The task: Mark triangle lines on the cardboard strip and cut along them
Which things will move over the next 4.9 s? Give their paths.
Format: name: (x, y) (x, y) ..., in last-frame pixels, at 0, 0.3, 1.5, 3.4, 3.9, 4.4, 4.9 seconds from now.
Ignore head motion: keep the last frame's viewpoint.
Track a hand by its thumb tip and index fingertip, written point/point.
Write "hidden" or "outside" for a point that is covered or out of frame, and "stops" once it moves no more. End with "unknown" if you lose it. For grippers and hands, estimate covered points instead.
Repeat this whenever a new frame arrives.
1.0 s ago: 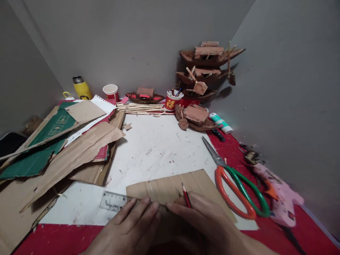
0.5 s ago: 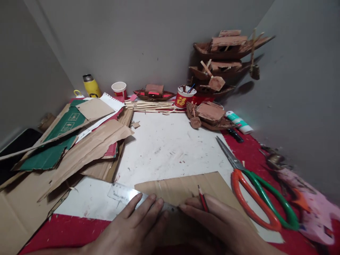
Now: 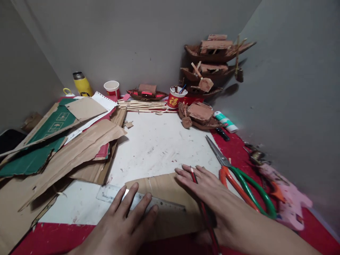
clear plastic ruler: (140, 205) (143, 207) (134, 205) hidden (122, 203) stops
red pencil: (203, 209) (207, 204) (208, 200) (207, 204) (206, 203) stops
left hand: (143, 237)/(157, 209) (147, 229)/(159, 213) (115, 214)/(131, 200) unknown
right hand: (198, 232)/(178, 178) (203, 227)/(178, 175) (206, 220)/(177, 173) (208, 213)/(177, 180) (207, 214)/(177, 180) stops

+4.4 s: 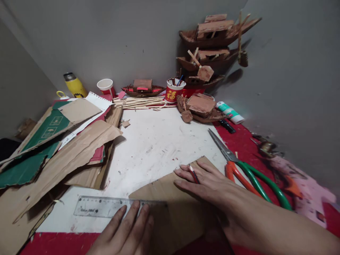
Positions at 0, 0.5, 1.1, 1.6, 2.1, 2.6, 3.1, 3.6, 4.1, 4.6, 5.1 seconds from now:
clear plastic ruler: (121, 207) (122, 206) (121, 207) (120, 207) (119, 207) (119, 207) (119, 207) (113, 209) (115, 207) stops
red pencil: (208, 202) (209, 203) (209, 204) (207, 202) (209, 207) (207, 207) (209, 207) (209, 210) (210, 210) (209, 209) (207, 205)
right hand: (210, 214)/(178, 183) (210, 216)/(177, 182) (212, 217)/(177, 182) (210, 219)/(178, 182) (209, 230)/(176, 182) (204, 224)/(177, 183) (203, 228)/(176, 182) (204, 230)/(175, 182) (204, 228)/(175, 181) (206, 228)/(175, 181) (204, 225)/(176, 183)

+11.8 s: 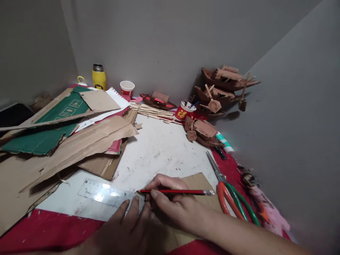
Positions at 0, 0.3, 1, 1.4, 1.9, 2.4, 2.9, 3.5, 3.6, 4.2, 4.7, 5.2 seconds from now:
red pencil: (175, 191) (170, 189) (170, 188) (181, 191) (194, 201) (200, 206) (202, 207) (239, 227) (250, 235) (208, 220) (222, 210) (210, 207)
left hand: (146, 235)/(154, 215) (147, 236)/(153, 216) (148, 241)/(153, 219) (146, 241)/(154, 216) (147, 241)/(154, 218) (147, 240)/(154, 217) (148, 240)/(154, 218) (148, 244)/(153, 219) (149, 248)/(152, 220) (156, 252)/(147, 219) outside/(150, 217) outside/(151, 214)
right hand: (151, 192)/(146, 196) (149, 190)/(146, 197) (152, 194)/(151, 201) (163, 198)/(165, 207) (169, 200)/(170, 211) (171, 202)/(172, 212) (172, 202)/(173, 213) (194, 209)/(186, 216) (206, 213)/(194, 214) (183, 203)/(176, 192) (188, 202)/(178, 198) (181, 201)/(174, 204)

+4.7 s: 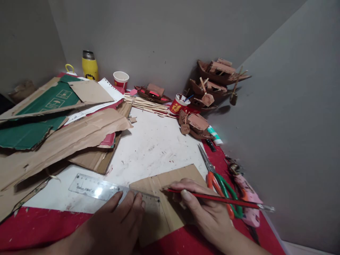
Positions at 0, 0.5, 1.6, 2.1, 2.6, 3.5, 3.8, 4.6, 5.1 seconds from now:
red pencil: (211, 198) (201, 195) (199, 195) (200, 200) (201, 198) (169, 185) (166, 184) (175, 183) (188, 185)
left hand: (147, 245)/(144, 208) (148, 247)/(145, 204) (146, 243)/(144, 207) (140, 230)/(144, 205) (139, 226)/(144, 206) (138, 221)/(146, 203) stops
right hand: (180, 192)/(171, 189) (173, 191)/(167, 194) (172, 191)/(166, 196) (173, 192)/(166, 189) (174, 191)/(167, 186) (146, 185)/(139, 190) (145, 184)/(138, 190) (153, 185)/(152, 198) (165, 188)/(164, 201)

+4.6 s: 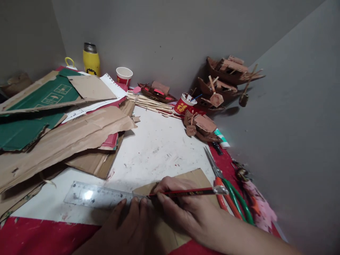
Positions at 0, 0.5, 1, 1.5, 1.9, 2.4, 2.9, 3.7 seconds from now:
clear plastic ruler: (114, 200) (115, 201) (115, 200) (112, 198) (106, 208) (102, 213) (96, 209) (157, 216)
red pencil: (186, 193) (200, 196) (207, 196) (208, 207) (198, 208) (186, 183) (200, 219) (205, 229)
brown cardboard strip: (175, 210) (175, 210) (175, 210) (175, 210) (175, 210) (170, 182) (175, 225) (189, 247)
left hand: (140, 233)/(151, 213) (140, 235)/(150, 214) (141, 234)/(150, 214) (140, 224)/(144, 195) (127, 212)/(130, 206) (131, 186)/(125, 188) (128, 180)/(126, 172) (149, 174)/(145, 172)
right hand: (160, 194)/(159, 209) (173, 197)/(172, 212) (179, 199)/(179, 213) (192, 223)/(187, 180) (186, 236)/(178, 180) (168, 208)/(179, 160) (187, 227)/(189, 191) (195, 221)/(186, 195)

